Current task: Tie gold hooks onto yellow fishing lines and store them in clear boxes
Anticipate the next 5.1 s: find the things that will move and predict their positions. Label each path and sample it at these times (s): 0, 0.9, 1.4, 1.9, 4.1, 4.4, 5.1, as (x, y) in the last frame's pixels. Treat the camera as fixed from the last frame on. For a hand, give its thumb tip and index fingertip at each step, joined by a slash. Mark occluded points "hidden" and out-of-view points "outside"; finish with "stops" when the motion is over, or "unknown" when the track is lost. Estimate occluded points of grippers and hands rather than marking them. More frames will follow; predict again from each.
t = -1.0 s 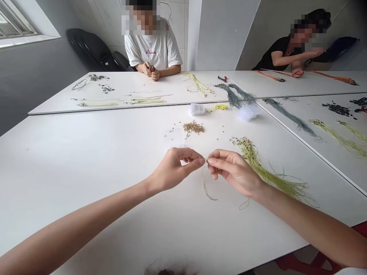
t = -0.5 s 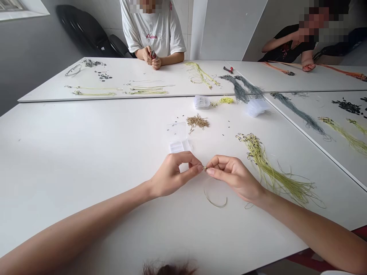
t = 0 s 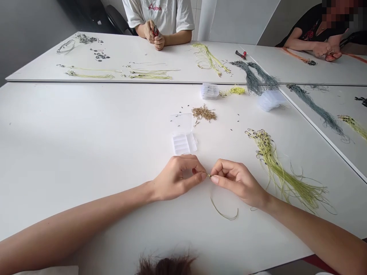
single yellow fishing line: (216, 207) (218, 209) (220, 213) (222, 213) (279, 171) (250, 172) (243, 171)
left hand: (205, 175)/(205, 182) (209, 182)/(211, 188) (210, 188)/(210, 196) (209, 181)/(212, 185) (203, 126)/(200, 126) (209, 129)/(205, 122) (208, 127)/(204, 122)
right hand: (213, 178)/(217, 182) (213, 185)/(218, 188) (216, 191)/(220, 193) (214, 185)/(218, 187) (313, 139)/(311, 140) (289, 147)/(290, 148) (269, 152)/(267, 153)

